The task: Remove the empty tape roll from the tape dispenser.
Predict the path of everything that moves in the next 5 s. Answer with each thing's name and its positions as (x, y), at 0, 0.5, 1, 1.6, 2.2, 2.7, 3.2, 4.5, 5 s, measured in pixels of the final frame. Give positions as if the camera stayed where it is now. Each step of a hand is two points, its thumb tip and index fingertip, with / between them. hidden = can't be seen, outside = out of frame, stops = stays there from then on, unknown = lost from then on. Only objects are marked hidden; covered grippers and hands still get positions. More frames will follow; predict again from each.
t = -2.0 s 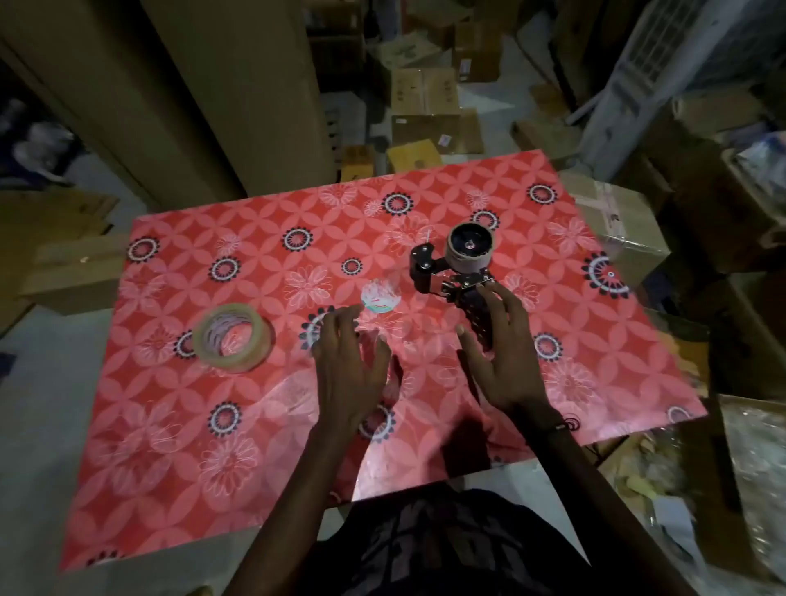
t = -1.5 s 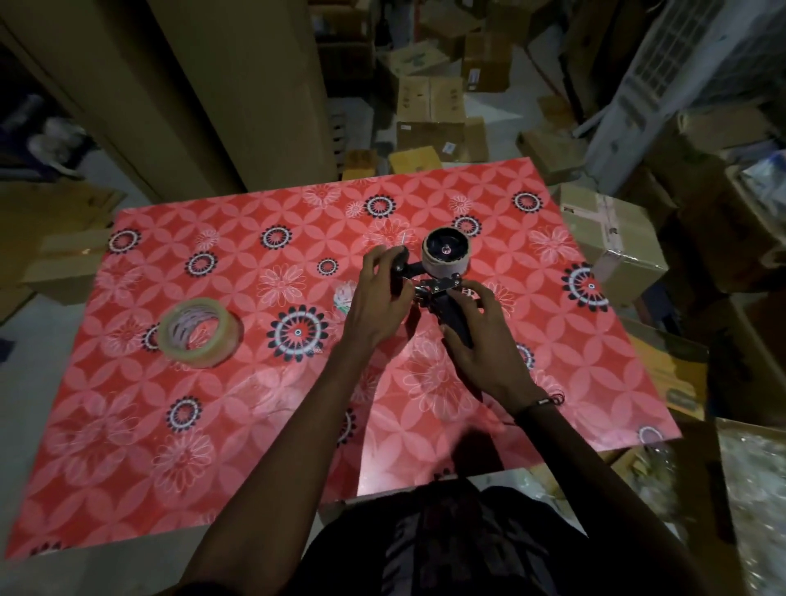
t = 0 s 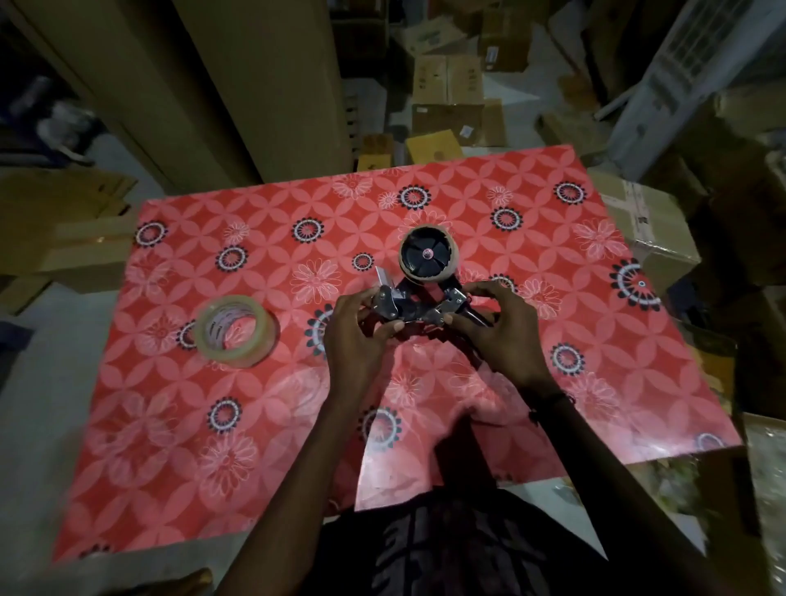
black tape dispenser: (427, 299) (393, 300) (387, 302) (384, 295) (383, 312) (384, 311) (383, 309) (375, 332) (378, 330)
empty white tape core: (429, 256) (391, 251) (395, 259) (365, 249) (356, 271) (357, 269) (357, 267) (372, 281) (374, 281)
left hand: (401, 324)/(379, 289) (370, 325)/(343, 288) (366, 318)/(343, 279) (372, 269)/(336, 233) (364, 276)/(332, 251) (352, 276)/(332, 255) (363, 285)/(332, 253) (369, 303)/(354, 256) (374, 314)/(356, 260)
right hand: (450, 319)/(464, 294) (407, 309)/(427, 291) (412, 303)/(421, 303) (394, 318)/(421, 289) (388, 342)/(415, 291) (381, 341)/(414, 295) (382, 334)/(413, 292) (399, 323)/(413, 291) (402, 318)/(404, 269)

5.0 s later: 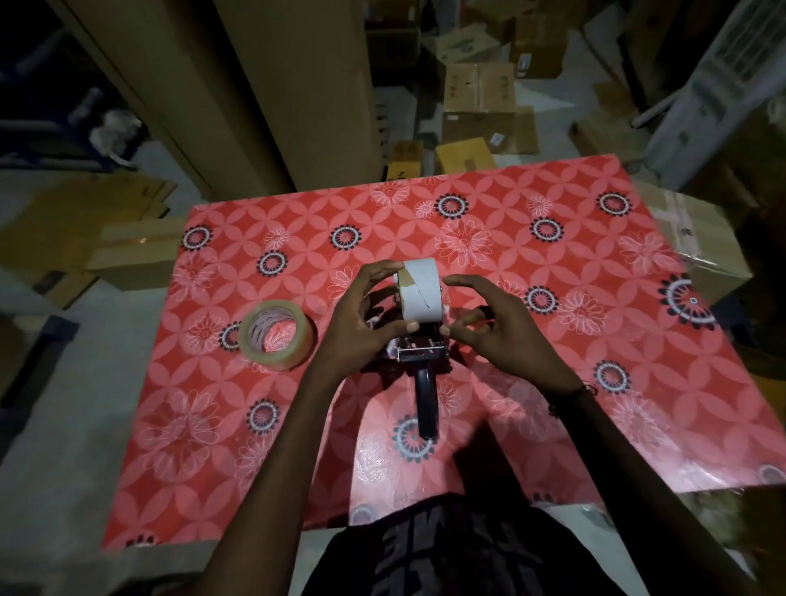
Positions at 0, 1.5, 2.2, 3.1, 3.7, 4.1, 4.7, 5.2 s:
empty white tape core: (420, 291) (417, 291) (414, 290) (411, 292) (407, 292) (406, 293) (354, 288) (344, 301)
left hand: (415, 324)/(399, 270) (423, 317)/(406, 258) (416, 317)/(401, 258) (411, 325)/(395, 262) (404, 327)/(393, 265) (403, 325)/(392, 267) (362, 326)/(343, 264) (355, 342)/(329, 283)

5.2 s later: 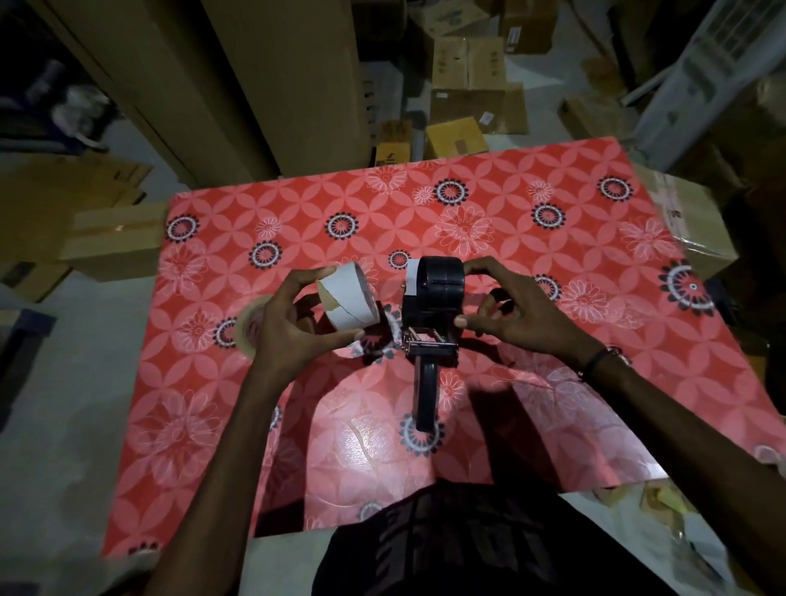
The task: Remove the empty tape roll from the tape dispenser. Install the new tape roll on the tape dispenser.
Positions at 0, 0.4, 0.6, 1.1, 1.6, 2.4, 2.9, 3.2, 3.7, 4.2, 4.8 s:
empty white tape core: (348, 296) (345, 300) (357, 299) (428, 261) (453, 241) (443, 216) (288, 228) (234, 236) (251, 260) stops
left hand: (360, 339)/(331, 278) (361, 325)/(320, 273) (361, 319)/(327, 269) (396, 279)/(369, 227) (434, 240)/(420, 205) (445, 229)/(388, 203) (272, 246)/(235, 226) (222, 261)/(192, 241) (238, 284)/(222, 267) (222, 318)/(233, 292) (243, 352)/(252, 341)
right hand: (457, 322)/(459, 277) (445, 316)/(445, 273) (449, 305)/(457, 259) (433, 289)/(438, 210) (475, 277)/(468, 182) (491, 217)/(471, 180) (308, 232)/(306, 207) (247, 252)/(250, 219) (267, 272)/(267, 256) (272, 310)/(287, 277) (274, 374)/(292, 292)

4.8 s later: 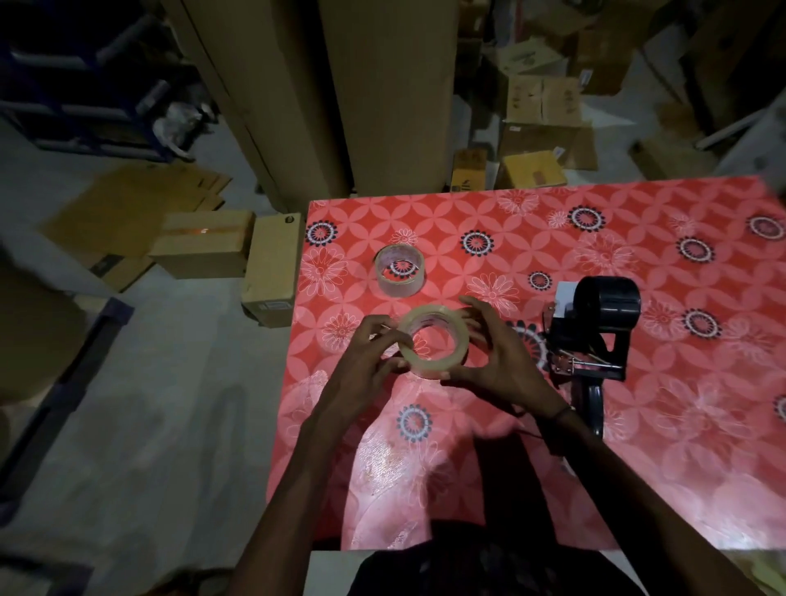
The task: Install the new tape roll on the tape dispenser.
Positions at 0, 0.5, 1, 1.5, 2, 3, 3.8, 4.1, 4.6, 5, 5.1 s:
full clear tape roll: (432, 339) (456, 303) (464, 283) (518, 259) (599, 239) (606, 268) (591, 302) (592, 273) (627, 265) (639, 260) (636, 256)
left hand: (405, 356)/(412, 347) (431, 320)/(428, 307) (442, 290)/(436, 274) (494, 270)/(487, 245) (570, 248)/(557, 219) (593, 308)/(573, 241) (573, 326)/(559, 263) (573, 301)/(560, 229) (606, 291)/(595, 209) (600, 281)/(611, 209) (599, 274)/(607, 210)
right hand: (437, 382)/(455, 302) (462, 286)/(472, 271) (482, 247)/(493, 234) (535, 238)/(520, 208) (618, 219)/(583, 200) (622, 233)/(578, 233) (607, 286)/(568, 281) (613, 257)/(580, 228) (637, 247)/(620, 196) (671, 233)/(641, 188) (667, 239)/(635, 191)

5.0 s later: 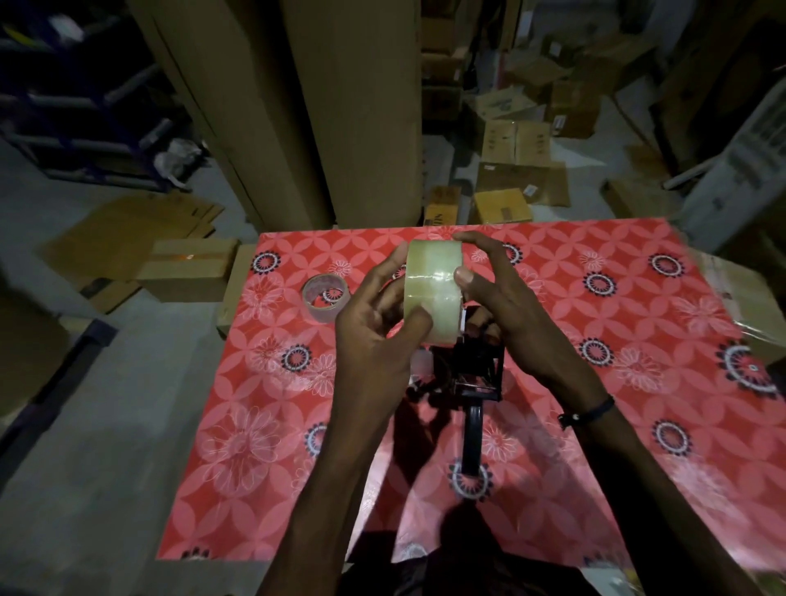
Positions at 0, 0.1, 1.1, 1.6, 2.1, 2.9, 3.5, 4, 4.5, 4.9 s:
full clear tape roll: (432, 291) (430, 288) (422, 295) (421, 295) (423, 291) (450, 291) (472, 302) (492, 317) (574, 354) (578, 403)
left hand: (420, 309)/(410, 251) (417, 302)/(408, 251) (414, 298)/(401, 257) (412, 301)/(392, 259) (420, 316)/(398, 265) (393, 311)/(388, 292) (401, 299)/(418, 281) (408, 309)/(424, 289) (436, 388)/(432, 372) (443, 387)/(439, 379)
right hand: (459, 271)/(455, 233) (457, 275)/(454, 235) (443, 264)/(442, 238) (430, 273)/(437, 231) (437, 274)/(443, 235) (434, 339)/(462, 259) (449, 341)/(489, 269) (473, 354)/(509, 282) (541, 380)/(592, 329) (550, 426)/(597, 383)

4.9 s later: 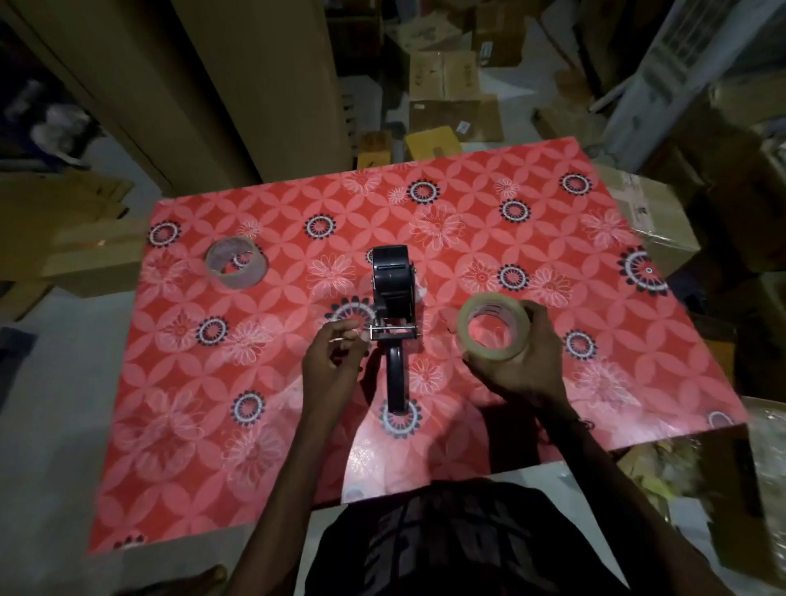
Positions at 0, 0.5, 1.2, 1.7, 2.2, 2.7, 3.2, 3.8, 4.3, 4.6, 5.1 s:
black tape dispenser: (394, 313) (394, 313) (391, 314) (356, 303) (362, 296) (367, 309) (375, 316) (381, 314) (381, 317) (387, 320) (382, 327)
full clear tape roll: (493, 328) (490, 326) (490, 326) (490, 326) (490, 326) (490, 326) (490, 326) (490, 328) (461, 277) (426, 267) (393, 268)
left hand: (361, 335)/(357, 328) (353, 341)/(346, 319) (391, 297)/(385, 247) (363, 271)/(350, 233) (339, 289)/(328, 239) (338, 318)/(335, 265) (341, 310)/(348, 253) (363, 324)/(361, 291) (376, 324)/(352, 284) (394, 328)/(354, 294) (343, 278)/(340, 245)
right hand: (469, 354)/(508, 307) (448, 324)/(490, 265) (370, 347)/(407, 283) (372, 333)/(366, 291) (385, 311)/(376, 291) (392, 318)/(385, 302) (384, 333)/(394, 314) (472, 363)/(500, 290) (440, 299)/(471, 242) (404, 288)/(439, 229) (366, 288)/(406, 235)

